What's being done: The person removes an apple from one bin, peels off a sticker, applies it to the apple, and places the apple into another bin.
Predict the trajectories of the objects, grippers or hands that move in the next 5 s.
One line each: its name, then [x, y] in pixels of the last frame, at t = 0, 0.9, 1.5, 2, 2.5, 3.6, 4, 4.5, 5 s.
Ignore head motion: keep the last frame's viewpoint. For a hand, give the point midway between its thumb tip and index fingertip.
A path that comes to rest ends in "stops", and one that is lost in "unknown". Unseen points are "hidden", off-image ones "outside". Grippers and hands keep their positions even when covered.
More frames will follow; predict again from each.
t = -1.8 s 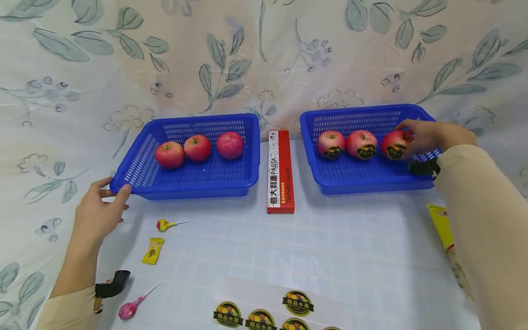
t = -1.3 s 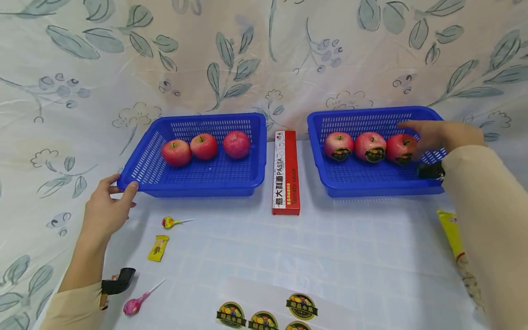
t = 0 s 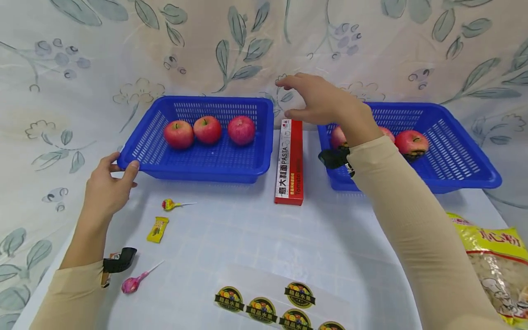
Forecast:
deep pink apple: [242, 130] [242, 130] [240, 131] [233, 127] [234, 125] [303, 202] [308, 218] stops
round black-and-gold fruit sticker: [229, 299] [229, 299] [229, 299] [229, 299] [229, 299] [229, 299] [229, 299] [229, 299] [229, 317]
pink lollipop: [130, 285] [130, 285] [130, 285] [130, 285] [130, 285] [130, 285] [130, 285] [136, 294] [144, 295]
left hand: [124, 157] [126, 155] [125, 157] [125, 157] [125, 158] [125, 160] [130, 169] [251, 257] [281, 289]
right hand: [282, 99] [228, 123] [232, 131] [226, 125] [229, 127] [299, 206] [302, 221] [302, 222] [315, 230]

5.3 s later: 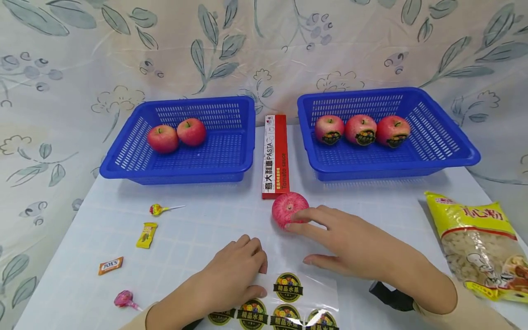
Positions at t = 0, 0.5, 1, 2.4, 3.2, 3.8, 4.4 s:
sticker backing sheet: [276, 300] [268, 284] [266, 292] [269, 283] [268, 286] [268, 285] [267, 290]
round black-and-gold fruit sticker: [288, 287] [289, 265] [289, 268] [289, 274] [288, 264] [286, 263] [285, 273]
round black-and-gold fruit sticker: [220, 315] [222, 300] [224, 313] [227, 302] [226, 302] [228, 307] [226, 302]
left hand: [265, 285] [274, 279] [280, 282] [277, 281] [277, 277] [277, 276] [276, 281]
right hand: [297, 248] [291, 281] [286, 280] [284, 280] [291, 283] [294, 279] [289, 289]

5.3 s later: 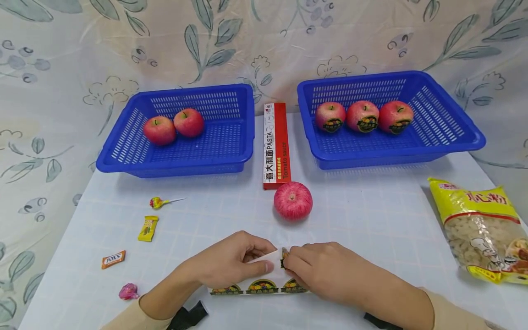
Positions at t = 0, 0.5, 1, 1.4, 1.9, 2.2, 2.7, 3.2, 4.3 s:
sticker backing sheet: [268, 277] [273, 272] [268, 289] [276, 278] stops
round black-and-gold fruit sticker: [286, 260] [289, 249] [292, 235] [290, 237] [291, 236] [293, 227] [294, 222] stops
round black-and-gold fruit sticker: [226, 290] [220, 290] [221, 318] [226, 282] stops
left hand: [280, 269] [269, 265] [277, 251] [281, 247] [283, 239] [283, 230] [284, 228] [283, 223] [284, 217]
right hand: [291, 271] [304, 251] [308, 247] [298, 258] [306, 242] [309, 233] [308, 226] [309, 222] [303, 216]

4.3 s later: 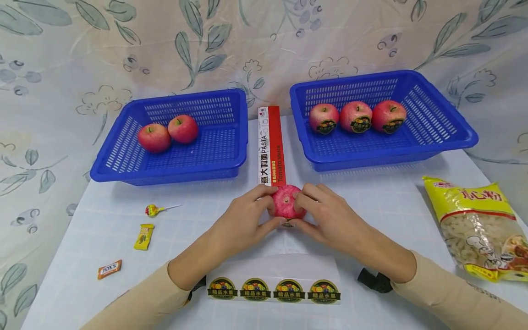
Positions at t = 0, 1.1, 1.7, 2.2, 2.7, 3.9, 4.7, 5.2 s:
deep pink apple: [287, 204] [291, 209] [331, 145] [338, 132] [333, 141] stops
round black-and-gold fruit sticker: [287, 224] [292, 227] [330, 165] [337, 146] [334, 152] hidden [326, 153] [326, 153]
left hand: [279, 221] [273, 219] [216, 179] [163, 166] [92, 155] [100, 158] stops
right hand: [297, 219] [293, 212] [333, 147] [342, 132] [335, 140] [258, 105] [171, 111] [163, 118]

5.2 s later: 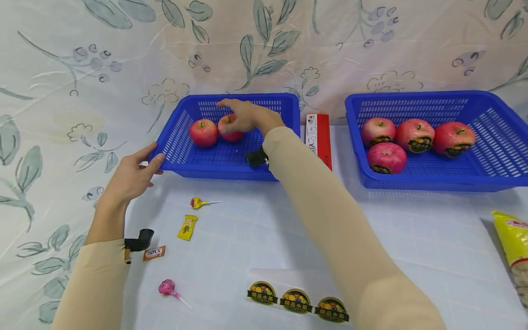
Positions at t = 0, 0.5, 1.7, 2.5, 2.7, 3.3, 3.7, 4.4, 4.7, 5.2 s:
red-yellow apple: [231, 127] [232, 129] [249, 146] [332, 214] [337, 222] [344, 228] [346, 224] stops
sticker backing sheet: [309, 295] [309, 295] [309, 295] [309, 295] [309, 295] [309, 295] [324, 302] [334, 292] [330, 313] [327, 309]
round black-and-gold fruit sticker: [262, 293] [262, 293] [262, 293] [262, 293] [262, 293] [262, 293] [267, 296] [275, 279] [271, 284] [275, 266]
left hand: [161, 148] [161, 146] [159, 149] [156, 150] [161, 154] [251, 247] [269, 286] [279, 268] stops
right hand: [220, 118] [225, 126] [242, 148] [322, 218] [328, 226] [334, 233] [333, 232] [320, 257] [304, 290] [297, 282]

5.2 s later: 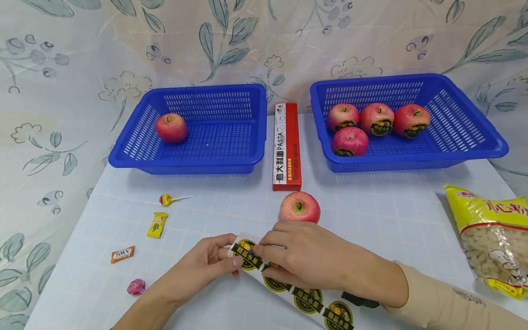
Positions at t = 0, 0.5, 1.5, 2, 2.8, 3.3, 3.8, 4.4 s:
sticker backing sheet: [291, 289] [291, 289] [283, 290] [277, 291] [280, 291] [268, 276] [246, 288] [246, 288]
round black-and-gold fruit sticker: [246, 254] [248, 253] [247, 250] [245, 253] [242, 244] [246, 233] [268, 238] [277, 242]
left hand: [248, 254] [247, 261] [238, 255] [236, 255] [239, 252] [218, 247] [201, 233] [267, 250]
right hand: [259, 267] [257, 264] [251, 263] [245, 264] [254, 260] [263, 237] [281, 240] [293, 252]

